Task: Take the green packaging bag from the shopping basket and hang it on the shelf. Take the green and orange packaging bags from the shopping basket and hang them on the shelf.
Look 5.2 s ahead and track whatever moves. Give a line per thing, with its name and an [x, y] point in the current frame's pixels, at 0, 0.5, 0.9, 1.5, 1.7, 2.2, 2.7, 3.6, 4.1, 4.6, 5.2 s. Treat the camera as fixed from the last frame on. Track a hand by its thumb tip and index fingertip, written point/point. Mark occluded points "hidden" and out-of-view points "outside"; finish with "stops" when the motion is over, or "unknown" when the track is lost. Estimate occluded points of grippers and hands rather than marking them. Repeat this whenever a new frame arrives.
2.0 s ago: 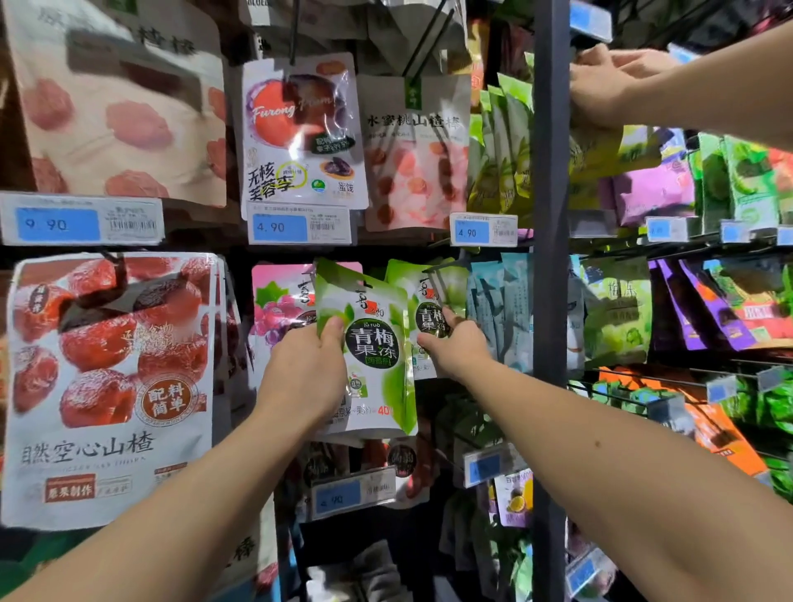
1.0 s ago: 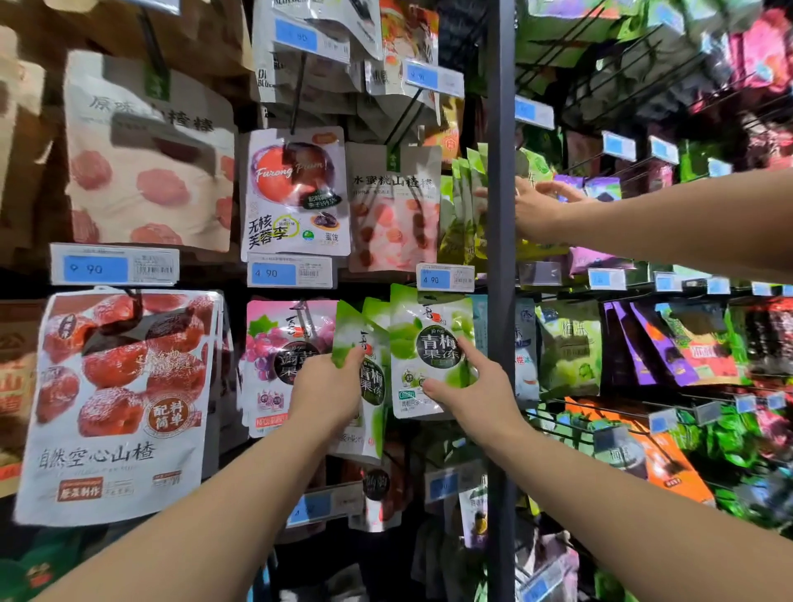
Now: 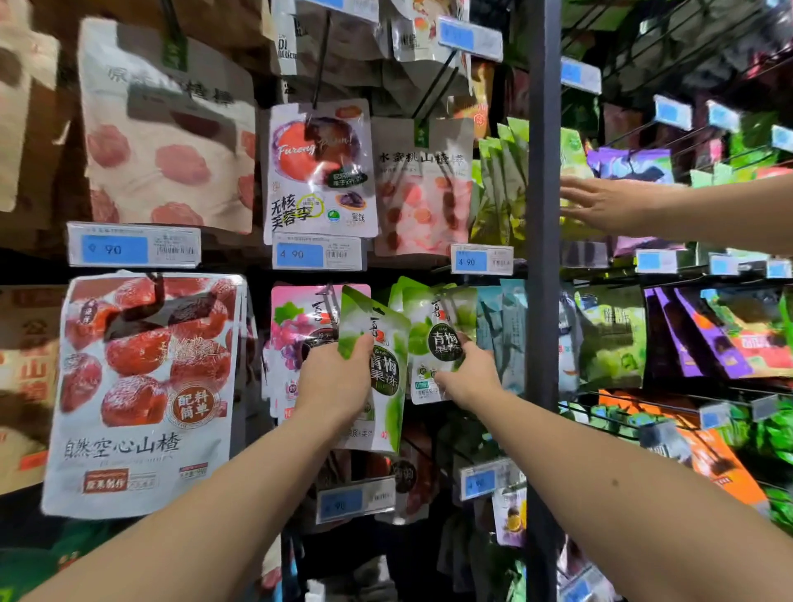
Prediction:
green plum jelly pouch: [441, 344] [455, 337] [425, 309] [425, 309] [425, 309] [425, 309] [425, 309] hidden hidden hidden hidden
green plum jelly pouch: [375, 370] [408, 365] [474, 359] [473, 339] [472, 342] [459, 345] [444, 340] [439, 347] [439, 347] hidden hidden
left hand: [364, 331]/[360, 375] [396, 327]/[399, 369] [456, 320]/[465, 352] [466, 351]/[416, 296] [461, 354]/[436, 300] [453, 383]/[435, 323] [438, 374]/[416, 326] [511, 524]/[511, 500] outside outside outside
right hand: [433, 380]/[448, 350] [463, 342]/[475, 322] [476, 350]/[505, 318] [473, 333]/[507, 297] [475, 337]/[499, 304] [470, 385]/[490, 334] [459, 378]/[453, 358] [533, 514]/[537, 474] outside outside outside

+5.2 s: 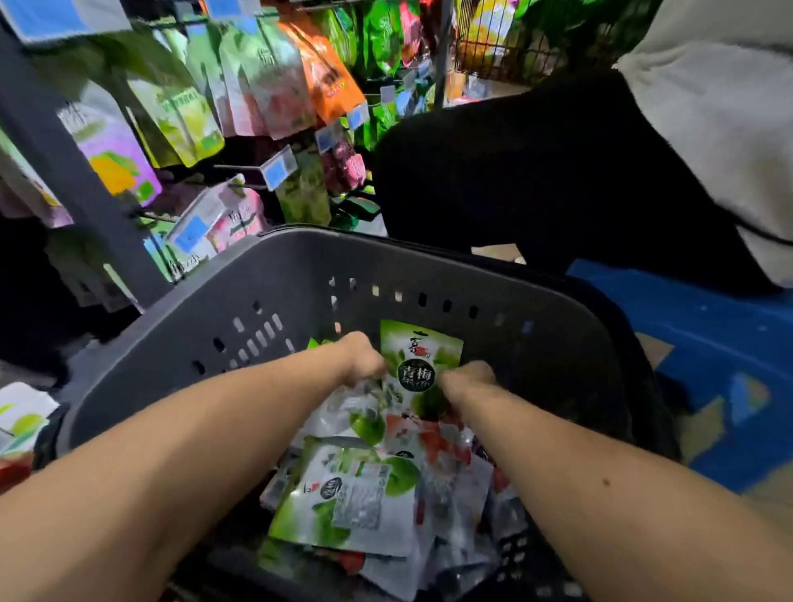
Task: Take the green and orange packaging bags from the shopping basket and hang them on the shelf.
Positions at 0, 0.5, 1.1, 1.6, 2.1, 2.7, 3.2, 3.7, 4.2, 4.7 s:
green plum jelly pouch: [418, 370] [408, 376] [348, 358] [304, 355] [295, 347] [307, 352] hidden hidden hidden hidden
green plum jelly pouch: [347, 496] [347, 496] [347, 496] [324, 495] [385, 463] [365, 359] [323, 362] [296, 368] [296, 339] [283, 309]
green plum jelly pouch: hidden hidden hidden [341, 396] [341, 396] hidden hidden [361, 388] [375, 407] [378, 250]
left hand: [387, 371]/[371, 375] [398, 376]/[385, 368] [337, 374]/[331, 377] [301, 383]/[271, 380] [295, 365]/[274, 370] [314, 343]/[317, 362] [327, 362]/[316, 360] [292, 366]/[276, 369] [294, 339]/[274, 345] [271, 304]/[260, 307]
right hand: [440, 382]/[453, 385] [431, 370]/[436, 379] [381, 364]/[378, 375] [355, 559]/[346, 487] [373, 443]/[381, 438] [369, 351]/[365, 355] [351, 350]/[352, 369] [345, 456]/[348, 411] [397, 432]/[384, 413] [391, 323]/[368, 263]

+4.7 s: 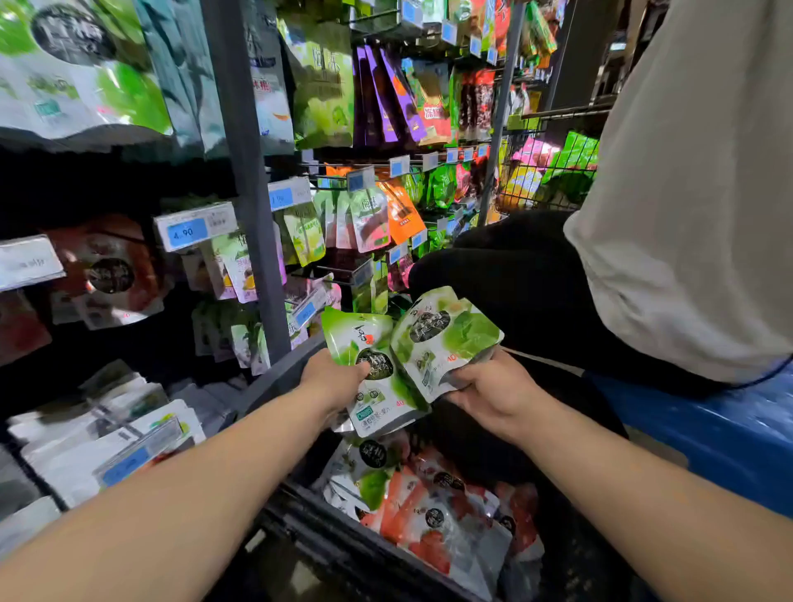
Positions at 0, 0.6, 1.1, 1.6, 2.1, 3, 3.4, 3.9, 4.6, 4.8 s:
green plum jelly pouch: [372, 370] [345, 357] [321, 365] [177, 356] outside outside outside outside outside outside
green plum jelly pouch: [442, 339] [415, 351] [380, 352] [264, 325] [19, 154] outside [91, 1] [67, 28] [62, 24] [68, 15]
left hand: [367, 365]/[358, 366] [356, 339]/[353, 338] [341, 328]/[336, 346] [226, 319]/[247, 332] outside outside outside outside outside outside
right hand: [446, 384]/[434, 346] [444, 354]/[433, 355] [393, 357]/[384, 371] [286, 334]/[277, 340] [44, 166]/[89, 207] outside/[157, 28] [122, 24]/[158, 27] [70, 36]/[150, 46] [72, 58]/[153, 80] [119, 23]/[191, 69]

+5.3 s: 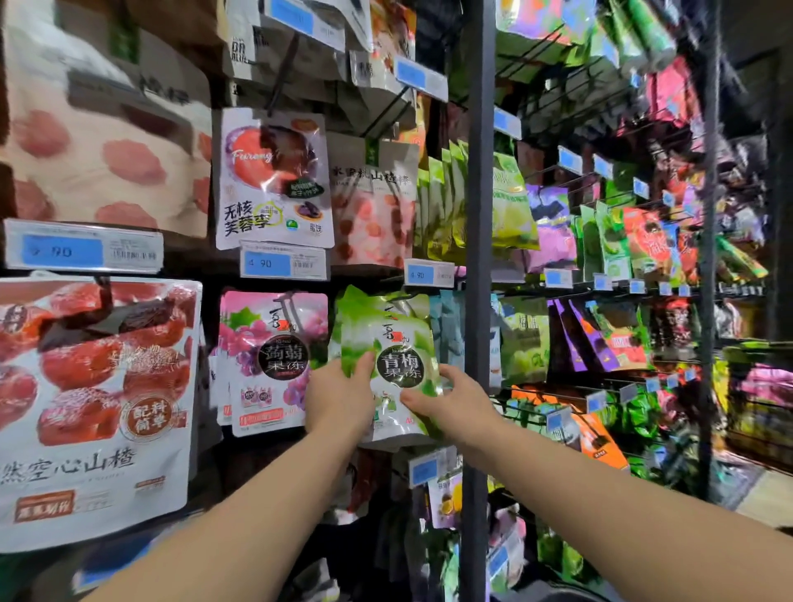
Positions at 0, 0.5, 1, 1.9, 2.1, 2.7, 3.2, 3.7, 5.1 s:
green plum jelly pouch: hidden hidden hidden [313, 312] [344, 323] [426, 351] [418, 341] [414, 347] [409, 358]
green plum jelly pouch: [395, 372] [350, 377] [341, 379] [335, 382] [352, 381] hidden hidden hidden hidden
green plum jelly pouch: hidden [425, 338] [419, 344] [393, 345] [403, 344] [381, 335] [362, 328] stops
left hand: [366, 348]/[367, 384] [329, 343]/[330, 388] [320, 346]/[317, 389] [311, 344]/[306, 387] [331, 345]/[325, 388] [415, 350]/[390, 336] [414, 347]/[396, 332] [414, 368]/[371, 324] [442, 479]/[438, 448]
right hand: [393, 393]/[419, 374] [425, 355]/[463, 326] [428, 358]/[457, 325] [402, 366]/[410, 347] [408, 361]/[433, 341] [435, 362]/[455, 322] [437, 348]/[436, 307] [421, 372]/[443, 333] [484, 481]/[488, 449]

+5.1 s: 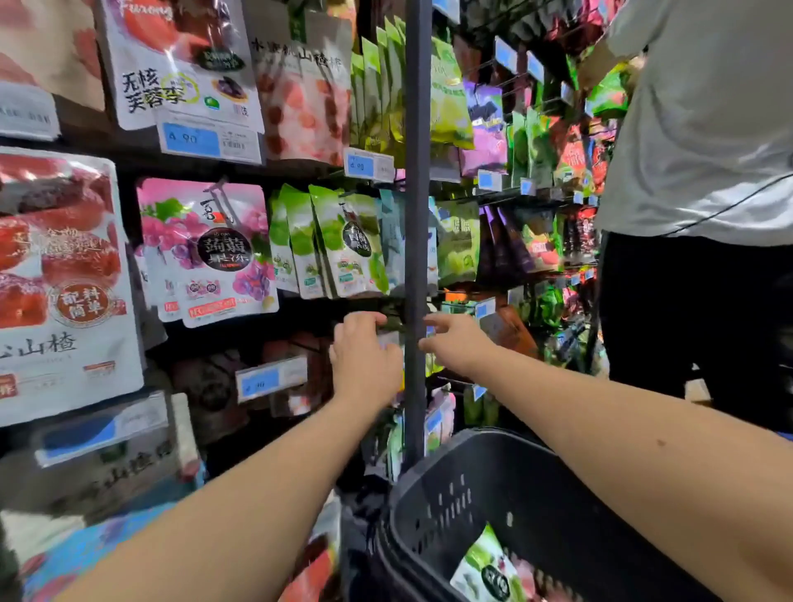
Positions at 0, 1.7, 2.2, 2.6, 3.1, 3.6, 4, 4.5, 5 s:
green plum jelly pouch: [489, 572] [493, 572] [519, 540] [527, 517] [519, 505] [500, 487] [499, 493] [500, 487] [482, 469]
orange jelly pouch: hidden hidden hidden hidden outside outside [548, 524] [516, 503] [531, 515]
left hand: [387, 343]/[383, 320] [485, 567]/[468, 562] [508, 533]/[504, 532] [528, 522]/[521, 522] [516, 507]/[513, 507] [494, 487]/[492, 488] [492, 490]/[494, 497] [503, 469]/[491, 500] [479, 457]/[474, 469]
right hand: [422, 343]/[425, 321] [501, 589]/[507, 596] [525, 573]/[525, 577] [522, 535]/[521, 537] outside outside [537, 536]/[542, 538] [514, 512]/[511, 493] [526, 531]/[556, 499]

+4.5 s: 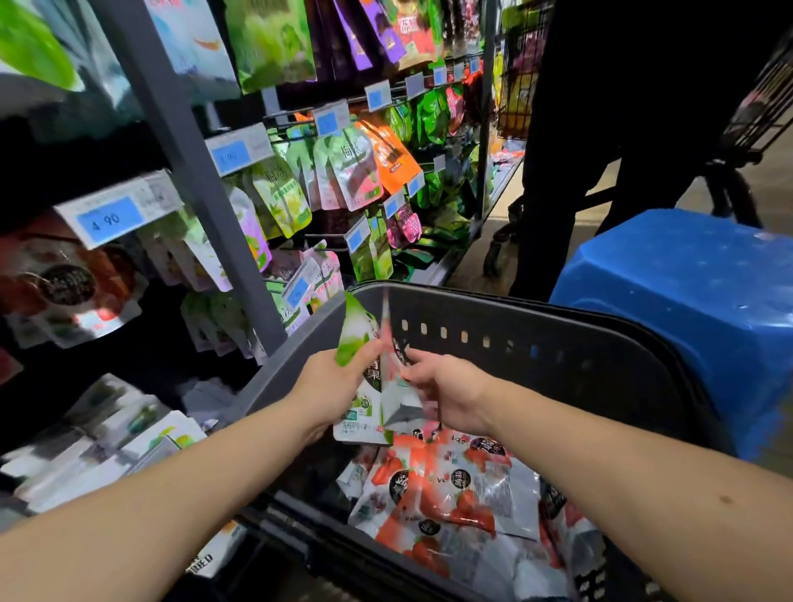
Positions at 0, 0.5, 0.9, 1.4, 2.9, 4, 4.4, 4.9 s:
green plum jelly pouch: [363, 371] [338, 352] [355, 357] [371, 359] [325, 356] [313, 349] [275, 335] [345, 343]
orange jelly pouch: [399, 370] [420, 374] [409, 339] [404, 324] [351, 299] [345, 282] [334, 315] [400, 331]
orange jelly pouch: [476, 482] [476, 482] [476, 482] [476, 482] [423, 389] [422, 355] [421, 345] [422, 343]
left hand: [377, 337]/[366, 380] [345, 332]/[347, 345] [351, 340]/[359, 341] [369, 348]/[381, 358] [322, 338]/[315, 355] [308, 331]/[315, 337] [276, 313]/[290, 318] [337, 324]/[346, 325]
right hand: [398, 381]/[396, 357] [416, 393]/[448, 345] [410, 369]/[412, 320] [411, 369]/[411, 338] [447, 401]/[427, 396] [459, 355]/[441, 351] [457, 338]/[452, 338] [411, 332]/[409, 335]

